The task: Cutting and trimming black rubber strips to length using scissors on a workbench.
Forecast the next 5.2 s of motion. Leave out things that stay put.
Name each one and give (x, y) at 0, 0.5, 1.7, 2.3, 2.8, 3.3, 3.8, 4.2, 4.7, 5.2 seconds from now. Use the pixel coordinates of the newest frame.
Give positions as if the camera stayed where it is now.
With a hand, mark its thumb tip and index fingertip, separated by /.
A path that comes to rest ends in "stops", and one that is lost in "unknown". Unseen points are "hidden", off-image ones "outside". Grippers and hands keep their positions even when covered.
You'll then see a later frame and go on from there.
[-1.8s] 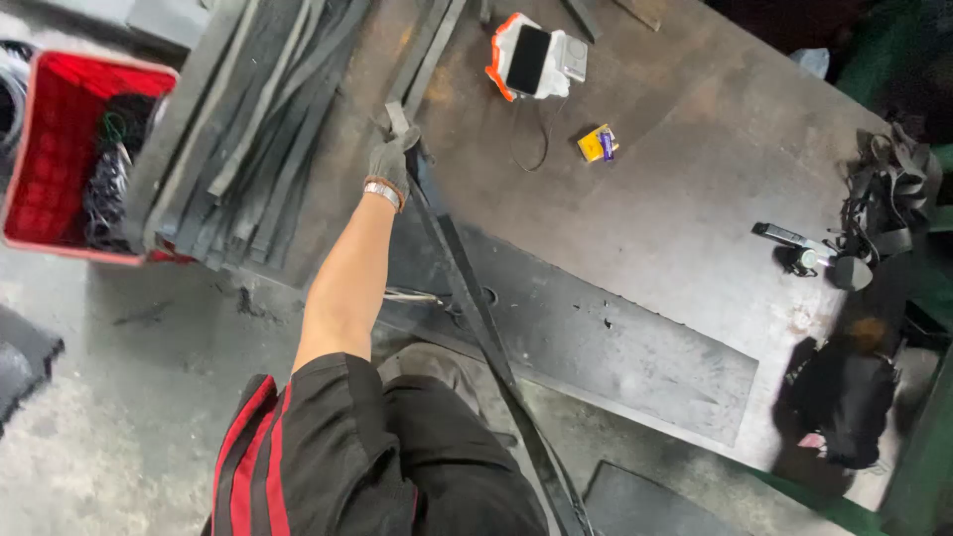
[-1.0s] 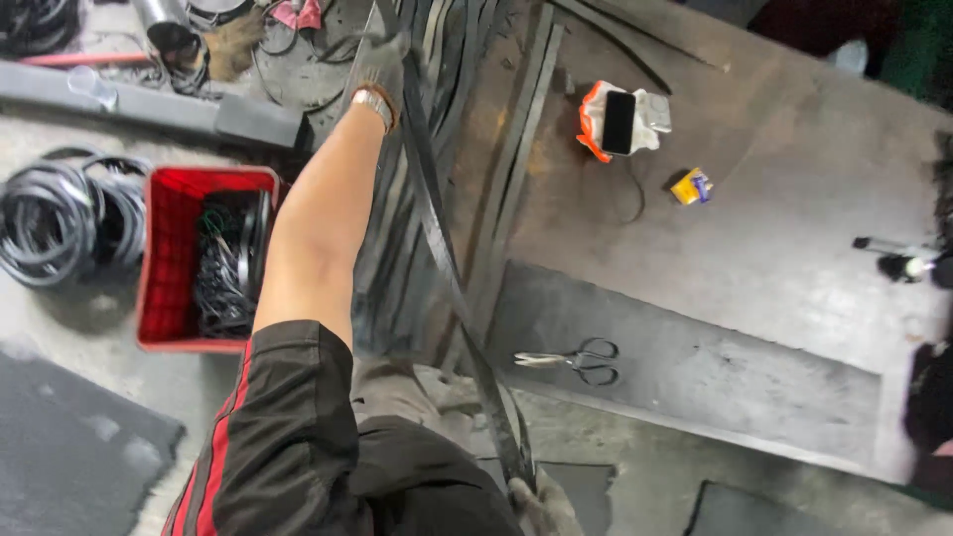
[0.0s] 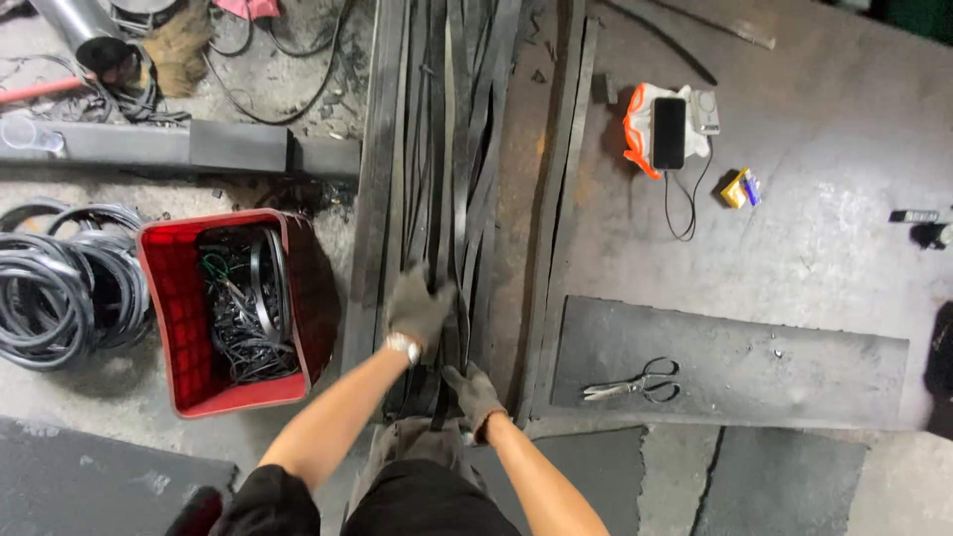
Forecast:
long black rubber strip: (459, 186) (461, 213) (483, 296) hidden hidden hidden hidden hidden hidden hidden
black-handled scissors: (636, 384) (636, 384) (636, 384) (667, 381) (601, 369) (750, 389) (788, 392) (853, 400) outside outside
left hand: (452, 274)/(426, 252) (468, 353)/(439, 307) (527, 406)/(517, 388) (682, 406)/(678, 393) (621, 422)/(615, 405) (788, 418)/(774, 408) (837, 422)/(829, 386) (906, 426)/(889, 398) outside outside
right hand: (446, 368)/(454, 360) (442, 405)/(447, 390) (630, 518)/(618, 519) (704, 493)/(692, 493) (752, 506)/(740, 504) (827, 500)/(815, 498) (874, 473)/(857, 470) (925, 453)/(914, 447) outside outside

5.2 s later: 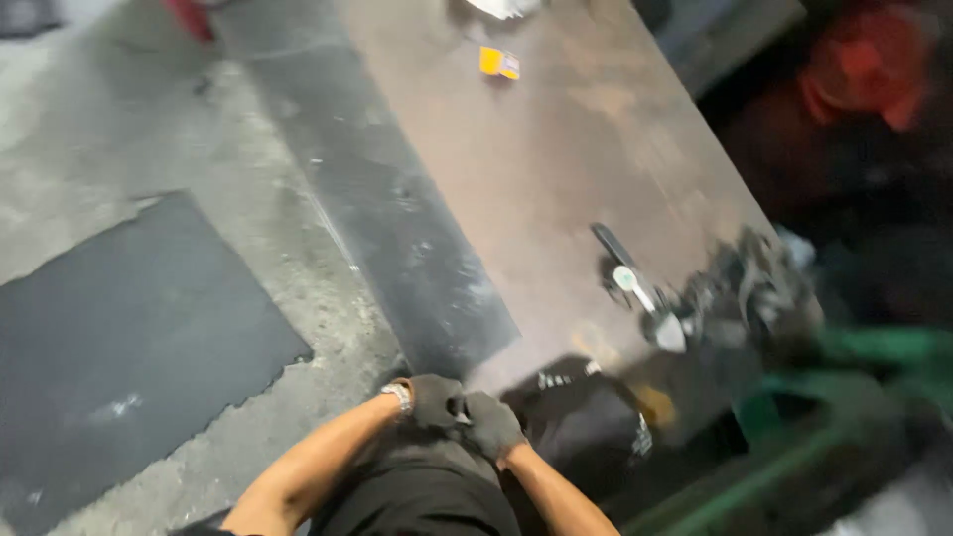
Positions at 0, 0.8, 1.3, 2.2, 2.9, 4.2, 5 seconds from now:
black-handled scissors: (459, 412) (485, 441) (498, 431) (485, 438) (464, 418) (457, 408) (459, 404)
left hand: (467, 418)/(453, 402) (419, 331)/(417, 339) (413, 349)/(409, 352) (429, 364)/(420, 366) (432, 378)/(427, 381) stops
right hand: (453, 423)/(459, 407) (484, 456)/(492, 448) (492, 435)/(500, 455) (484, 453)/(500, 469) (461, 437)/(484, 453) (453, 431)/(472, 448) (458, 431)/(469, 439)

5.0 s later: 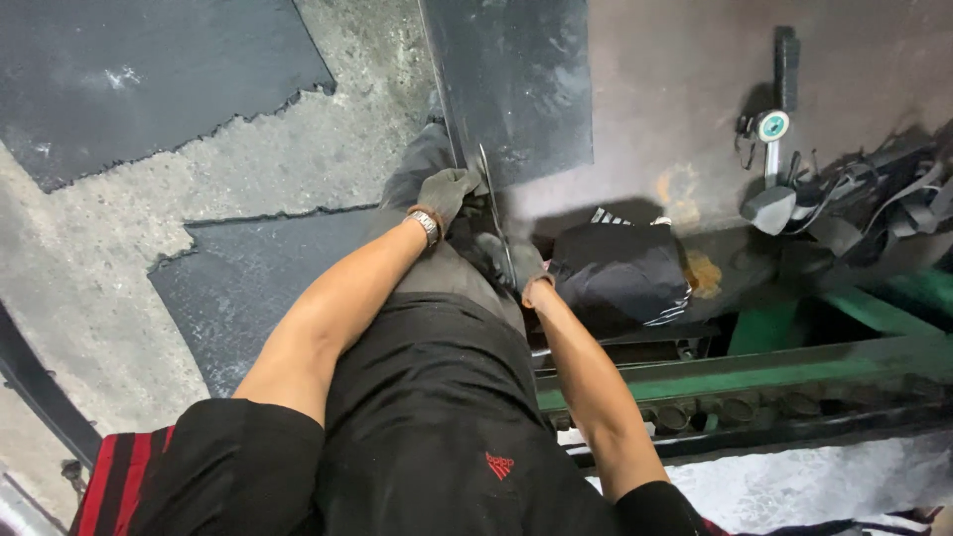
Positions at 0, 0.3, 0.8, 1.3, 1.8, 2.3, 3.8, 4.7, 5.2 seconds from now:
black-handled scissors: (496, 213) (492, 189) (493, 190) (490, 191) (487, 176) (483, 151) (477, 123) (473, 128) (472, 119)
narrow black rubber edge strip: hidden (476, 182) (479, 178) (477, 168) (476, 165) (475, 156) (470, 138) (460, 126) (459, 122)
left hand: (475, 174)/(471, 183) (478, 172)/(483, 186) (478, 170)/(476, 174) (463, 141)/(447, 111) (467, 139)/(448, 111) (467, 137)/(448, 105) (459, 87)/(442, 60) (441, 46)/(423, 6) (441, 37)/(422, 2)
right hand: (486, 241)/(494, 251) (481, 218)/(488, 232) (480, 212)/(493, 233) (482, 217)/(492, 233) (477, 204)/(483, 220) (476, 181)/(477, 194) (473, 150)/(469, 164) (473, 154)/(478, 159) (466, 152)/(479, 155)

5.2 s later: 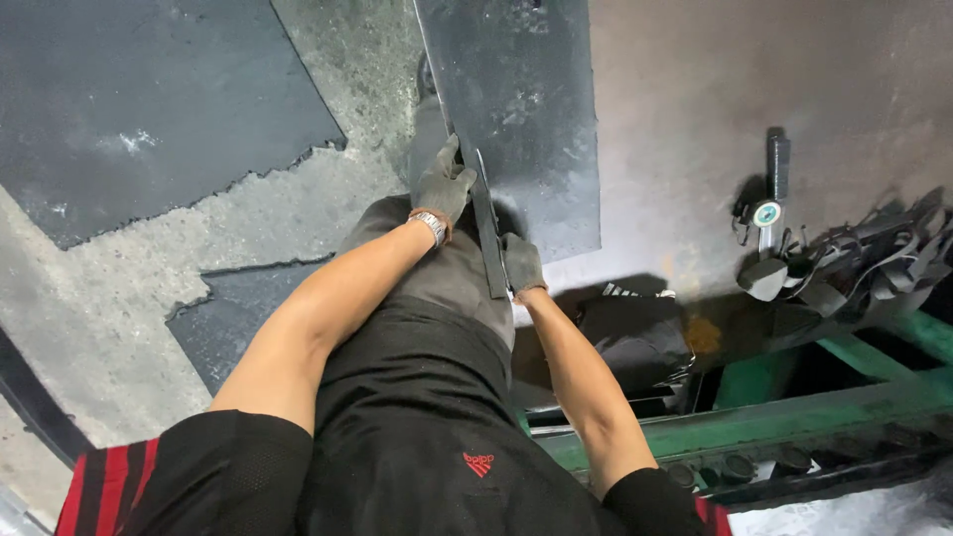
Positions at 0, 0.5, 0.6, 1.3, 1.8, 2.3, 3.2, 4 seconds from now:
black-handled scissors: (493, 214) (489, 179) (488, 177) (482, 182) (482, 164) (473, 138) (478, 153) (470, 117)
narrow black rubber edge strip: (488, 238) (494, 232) (494, 232) (486, 223) (489, 221) (484, 207) (481, 204) (483, 191)
left hand: (472, 170)/(453, 135) (474, 170)/(455, 137) (476, 167)/(456, 133) (458, 125)/(440, 90) (463, 129)/(450, 99) (459, 111)/(445, 77) (456, 97)/(436, 58) (452, 74)/(430, 40)
right hand: (488, 246)/(499, 245) (482, 212)/(484, 215) (483, 206)/(477, 213) (479, 206)/(489, 216) (476, 197)/(482, 197) (469, 169)/(475, 180) (477, 184)/(486, 191) (471, 152)/(478, 156)

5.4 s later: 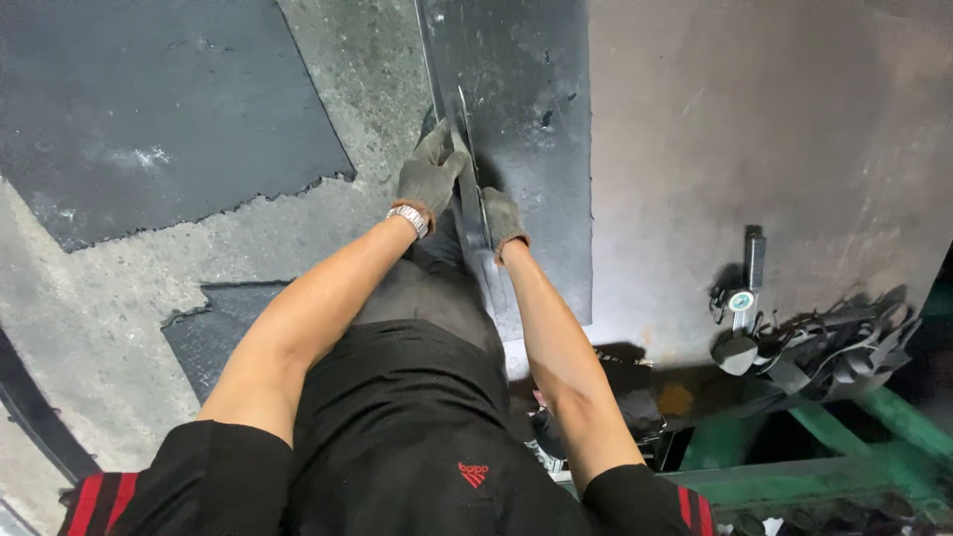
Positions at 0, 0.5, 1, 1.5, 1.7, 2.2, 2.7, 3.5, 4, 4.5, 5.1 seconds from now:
black-handled scissors: (475, 164) (471, 164) (470, 162) (468, 131) (466, 135) (463, 134) (464, 123) (458, 104) (454, 99) (453, 59) (450, 63)
narrow black rubber edge strip: (481, 261) (477, 253) (473, 245) (476, 221) (475, 214) (468, 204) (465, 191) (467, 188) (463, 185) (465, 159) (455, 140)
left hand: (459, 154)/(443, 119) (449, 107)/(430, 74) (446, 104)/(431, 74) (449, 102)/(437, 70) (451, 101)/(436, 70) (442, 51)/(424, 23) (438, 47)/(421, 12) (431, 23)/outside (424, 8)/outside outside outside
right hand: (462, 196)/(471, 193) (473, 194)/(477, 198) (478, 196)/(481, 200) (462, 161)/(472, 168) (464, 161)/(467, 171) (454, 159)/(467, 168) (456, 153)/(471, 162) (454, 129)/(460, 135) (448, 123)/(459, 132) (455, 97)/(462, 107) (453, 89)/(461, 103)

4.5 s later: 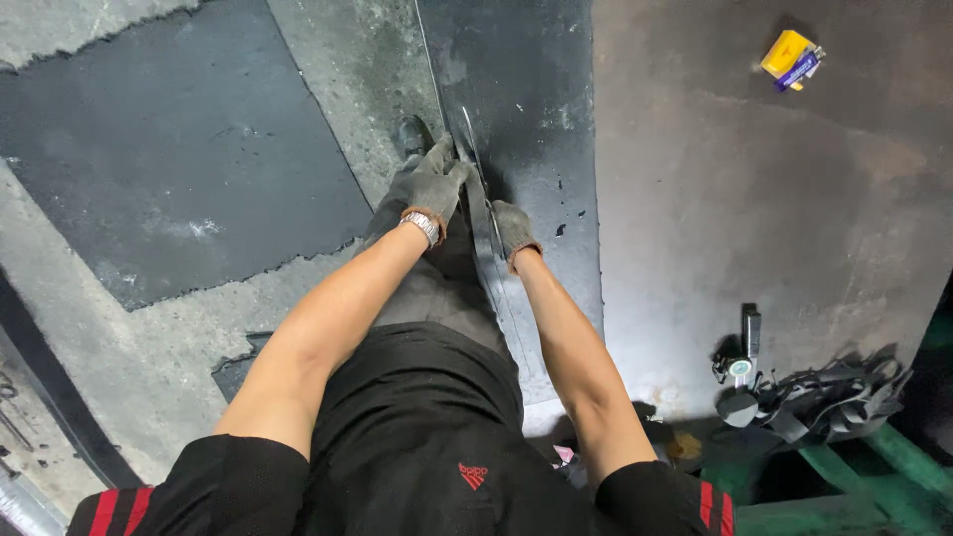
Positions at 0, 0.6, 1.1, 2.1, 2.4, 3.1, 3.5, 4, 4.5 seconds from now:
black-handled scissors: (481, 179) (479, 184) (479, 184) (475, 150) (473, 149) (466, 113) (465, 112) (467, 116) (459, 79)
narrow black rubber edge strip: (499, 287) (491, 275) (492, 274) (479, 235) (481, 236) (479, 210) (477, 210) (475, 212) (467, 186)
left hand: (462, 164)/(445, 136) (455, 129)/(439, 95) (453, 133)/(440, 102) (444, 80)/(425, 49) (445, 84)/(429, 53) (444, 67)/(434, 37) (435, 36)/(426, 30) (433, 37)/(424, 29) (431, 22)/(419, 3)
right hand: (484, 211)/(489, 216) (483, 207)/(489, 214) (480, 212)/(489, 218) (470, 177)/(477, 186) (470, 177)/(478, 185) (468, 141)/(473, 154) (460, 140)/(470, 152) (468, 142)/(475, 153) (458, 110)/(469, 120)

